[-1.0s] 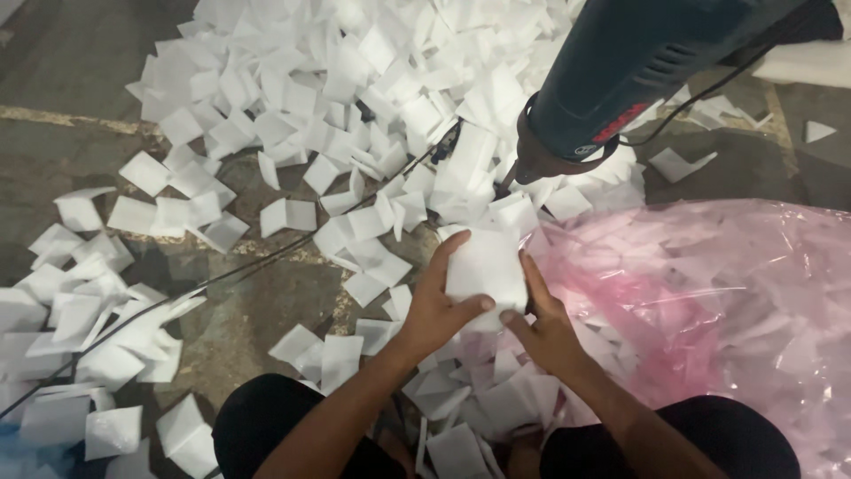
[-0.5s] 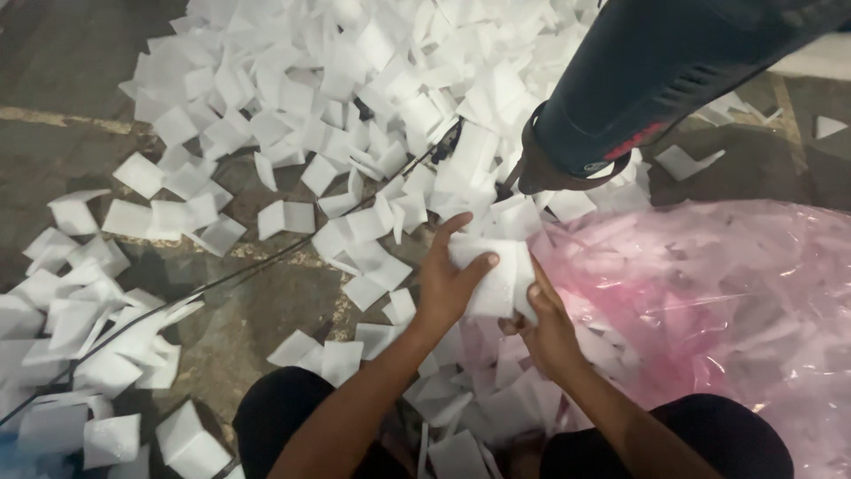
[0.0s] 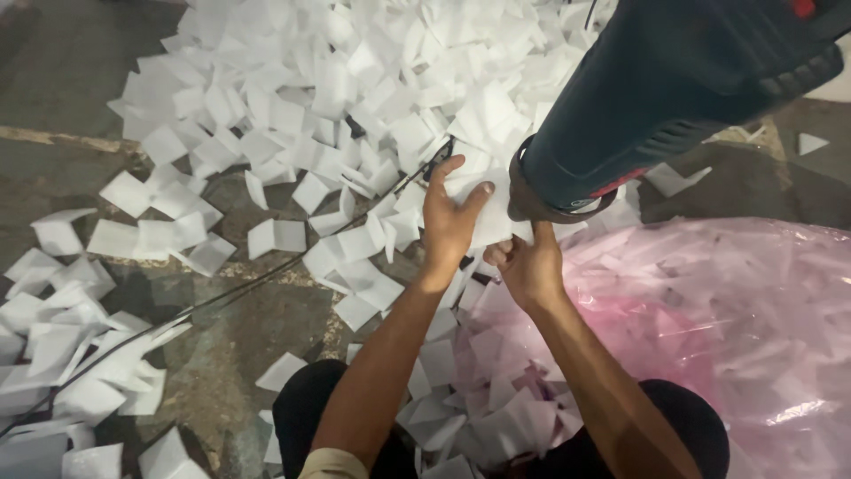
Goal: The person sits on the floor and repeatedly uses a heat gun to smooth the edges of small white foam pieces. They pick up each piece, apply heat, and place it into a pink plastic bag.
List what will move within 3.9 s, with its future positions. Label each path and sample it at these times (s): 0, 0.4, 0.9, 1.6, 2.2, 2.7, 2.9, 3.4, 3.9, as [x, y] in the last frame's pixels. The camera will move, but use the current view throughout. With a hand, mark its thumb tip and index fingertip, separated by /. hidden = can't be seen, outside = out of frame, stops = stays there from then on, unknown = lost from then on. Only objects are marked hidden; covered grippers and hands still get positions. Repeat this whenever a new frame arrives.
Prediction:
folded white foam piece: [489, 213] [483, 268] [519, 307] hidden hidden hidden hidden hidden hidden
folded white foam piece: hidden hidden [453, 272] [453, 272] [450, 268] [518, 342] [548, 388] [528, 348] [509, 310]
left hand: [489, 188]/[466, 161] [492, 251]/[473, 218] [482, 297]/[472, 279] [431, 308]/[427, 291] [456, 287]/[449, 276] [459, 289]/[458, 287] [478, 341]/[489, 285] [463, 296]/[495, 291] [463, 274]/[486, 277]
right hand: [538, 209]/[506, 207] [504, 292]/[520, 245] [545, 305]/[542, 274] [592, 372]/[584, 328] [552, 370]/[546, 326] [529, 311]/[531, 281] [534, 326]/[535, 305] [545, 299]/[557, 265] [535, 275]/[547, 248]

